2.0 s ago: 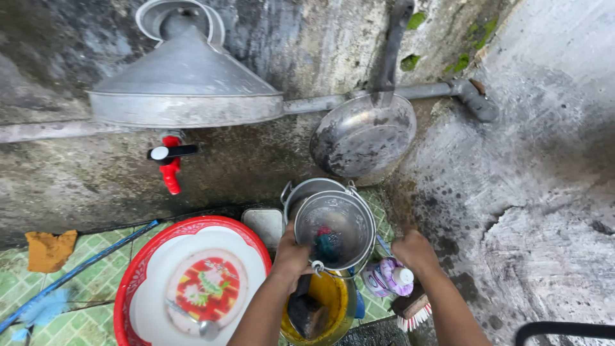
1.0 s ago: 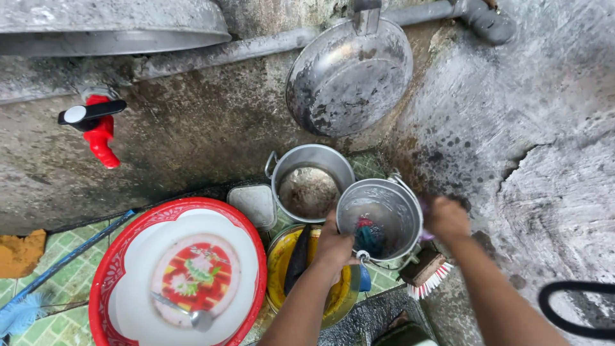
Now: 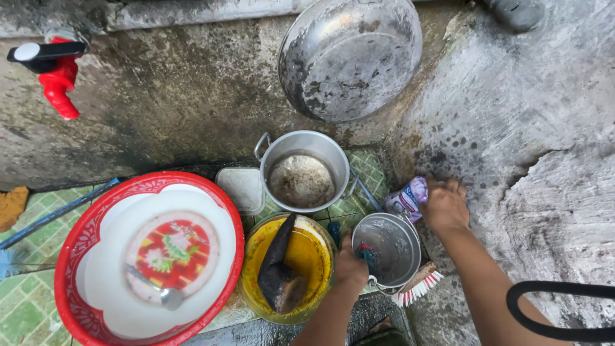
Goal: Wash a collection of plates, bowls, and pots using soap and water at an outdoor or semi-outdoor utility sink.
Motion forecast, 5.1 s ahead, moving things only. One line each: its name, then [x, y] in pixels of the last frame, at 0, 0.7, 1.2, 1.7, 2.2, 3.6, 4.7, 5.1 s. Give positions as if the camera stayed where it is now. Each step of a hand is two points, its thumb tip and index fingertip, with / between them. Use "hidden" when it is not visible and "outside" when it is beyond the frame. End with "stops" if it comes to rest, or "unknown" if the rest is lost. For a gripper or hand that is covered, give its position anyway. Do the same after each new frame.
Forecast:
small metal pail: [386, 250] [374, 258] stops
blue and red sponge: [365, 254] hidden hidden hidden [265, 236] hidden [362, 247] [363, 250]
black stone pestle: [279, 269] [279, 269] [280, 271] [277, 270] [255, 231] [184, 257] [167, 260] [167, 260]
left hand: [359, 254]/[347, 228] [342, 230]/[337, 214] [274, 234]/[273, 222] [283, 262]/[260, 259] [270, 226]/[264, 230] [168, 258]/[184, 272] [275, 300]/[264, 298] [268, 280]/[261, 259]
right hand: [421, 208]/[427, 175] [360, 258]/[358, 239] [365, 244]/[370, 239] [366, 255]/[367, 252] [278, 231]/[297, 221] [375, 243]/[392, 244] [363, 256]/[362, 245] [364, 250]/[369, 233]

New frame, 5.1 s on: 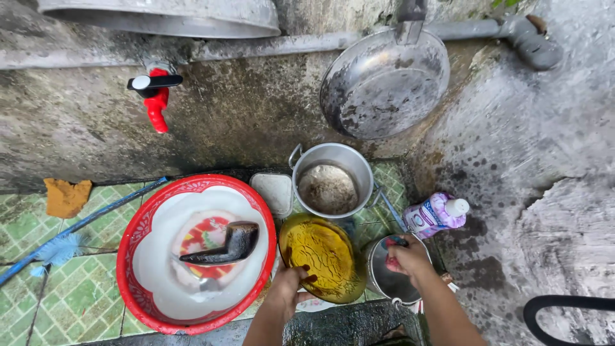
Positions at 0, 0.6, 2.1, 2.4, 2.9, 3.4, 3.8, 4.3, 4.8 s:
blue and red sponge: [394, 254] [308, 237] [329, 213] [263, 192] [215, 220] [328, 227] [404, 265] [398, 262] [393, 258]
amber glass plate: [322, 259] [294, 258] [285, 240] [281, 259] [200, 234] [200, 259] [197, 253] stops
white bowl with pastel floral rim: hidden hidden [302, 258] [302, 258] [302, 258] [302, 258] [302, 258] [302, 258] [322, 249]
left hand: [303, 274]/[296, 255] [273, 281]/[260, 247] [207, 232]/[232, 228] [227, 235]/[241, 245] [182, 236]/[176, 248] [214, 273]/[208, 276] [286, 278]/[277, 268] [294, 275]/[259, 276] [310, 266]/[298, 258]
right hand: [389, 254]/[394, 239] [296, 242]/[299, 235] [303, 213]/[305, 207] [250, 189]/[255, 190] [206, 211]/[209, 206] [333, 209]/[333, 209] [415, 242]/[411, 247] [388, 262]/[386, 247] [389, 257]/[391, 246]

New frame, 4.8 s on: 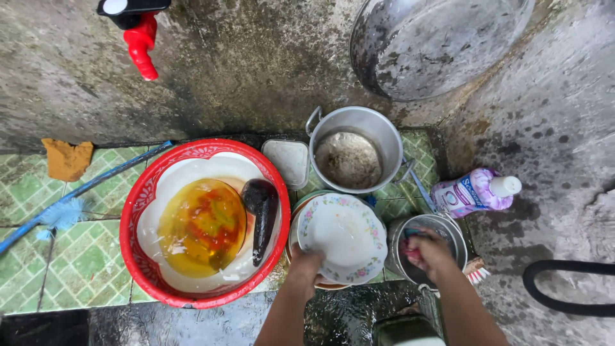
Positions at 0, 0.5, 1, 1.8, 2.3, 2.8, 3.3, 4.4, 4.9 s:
blue and red sponge: [412, 248] [291, 239] [304, 201] [313, 184] [209, 206] [303, 222] [415, 238] [407, 251] [361, 218]
white bowl with pastel floral rim: [341, 238] [308, 227] [290, 239] [250, 214] [194, 223] [188, 238] stops
left hand: [322, 252]/[308, 241] [285, 252]/[281, 226] [241, 224]/[265, 225] [195, 196]/[215, 203] [122, 216]/[159, 216] [201, 253]/[203, 248] [308, 212]/[312, 201] [309, 191]/[309, 187] [314, 208]/[311, 201]
right hand: [409, 247]/[411, 234] [296, 242]/[298, 237] [303, 224]/[300, 195] [301, 173]/[307, 179] [196, 212]/[204, 190] [314, 198]/[310, 203] [407, 238]/[420, 231] [403, 252]/[415, 237] [355, 225]/[366, 213]

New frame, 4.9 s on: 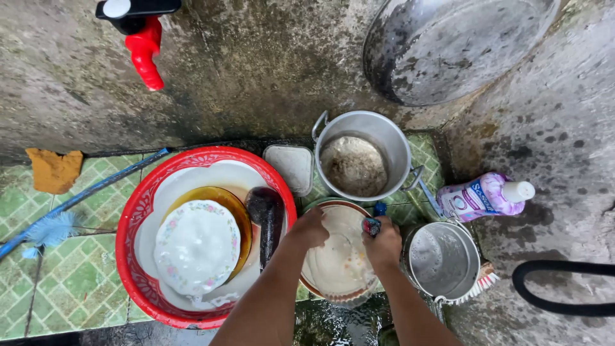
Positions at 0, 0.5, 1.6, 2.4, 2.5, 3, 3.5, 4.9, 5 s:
blue and red sponge: [371, 226] [321, 227] [290, 225] [243, 234] [220, 217] [228, 253] [375, 289] [467, 279] [466, 243]
clear glass plate: [341, 261] [318, 253] [271, 223] [236, 252] [234, 256] [208, 247] [195, 250] stops
cream plate with brown rim: [337, 250] [337, 250] [337, 250] [337, 250] [337, 250] [337, 250] [335, 255] [374, 232] [375, 220]
left hand: [322, 217]/[318, 210] [310, 245]/[301, 220] [221, 213]/[243, 200] [174, 248]/[207, 255] [178, 241]/[209, 252] [193, 264]/[187, 276] [293, 287]/[293, 278] [361, 254]/[346, 231] [361, 236]/[348, 213]
right hand: [364, 233]/[375, 220] [322, 238]/[330, 203] [273, 238]/[274, 229] [235, 230]/[240, 215] [215, 216]/[218, 206] [233, 237]/[232, 236] [370, 274]/[383, 274] [456, 252]/[457, 257] [452, 238]/[460, 230]

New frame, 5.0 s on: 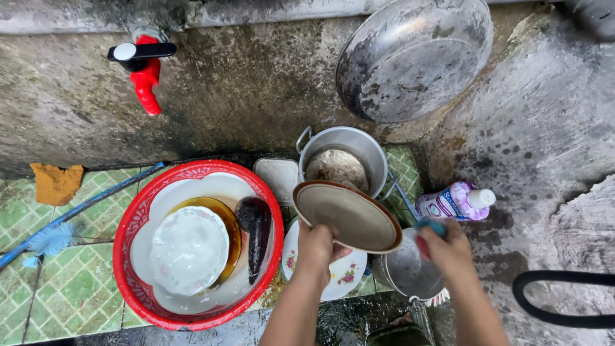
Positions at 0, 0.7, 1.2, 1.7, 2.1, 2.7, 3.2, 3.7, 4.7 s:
blue and red sponge: [429, 236] [324, 183] [284, 200] [245, 218] [213, 232] [365, 280] [354, 303] [344, 304] [369, 319]
cream plate with brown rim: [347, 217] [343, 227] [299, 198] [268, 234] [186, 235] [178, 250] stops
white plate with pink roses: [326, 259] [326, 259] [326, 259] [326, 259] [326, 259] [318, 253] [317, 252] [316, 251] [332, 257]
left hand: [332, 231]/[322, 211] [303, 206]/[304, 206] [233, 180]/[257, 184] [222, 215]/[239, 224] [190, 246]/[182, 264] [290, 293]/[290, 286] [306, 284]/[291, 286] [298, 283]/[286, 267] [316, 292]/[302, 265]
right hand: [416, 233]/[424, 225] [325, 196]/[334, 166] [311, 206]/[313, 205] [230, 198]/[221, 194] [214, 227]/[213, 219] [352, 272]/[359, 281] [338, 285]/[344, 288] [339, 281]/[337, 282] [361, 295]/[359, 286]

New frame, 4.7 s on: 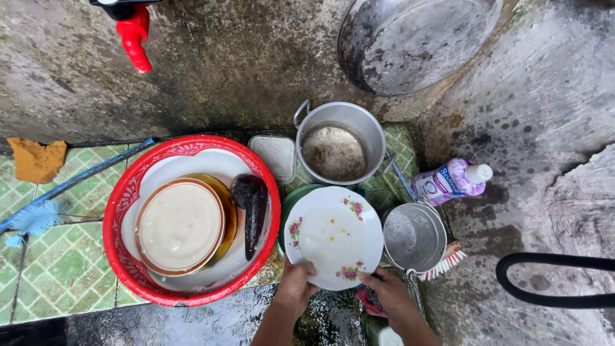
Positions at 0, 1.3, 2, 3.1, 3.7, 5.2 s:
blue and red sponge: [370, 299] [332, 177] hidden [177, 210] [352, 271] [345, 179]
white plate with pink roses: [333, 237] [322, 174] [229, 152] [63, 250] [140, 223] [161, 234]
green plastic plate: [300, 213] [300, 213] [300, 213] [300, 213] [318, 236] [348, 172]
left hand: [316, 274]/[301, 248] [281, 158]/[288, 170] [213, 167]/[236, 175] [133, 223]/[136, 230] [193, 243]/[189, 242] [325, 185]/[285, 151]
right hand: [361, 275]/[359, 267] [331, 196]/[320, 174] [257, 229]/[237, 192] [157, 203]/[163, 191] [344, 252]/[371, 259] [344, 182]/[350, 173]

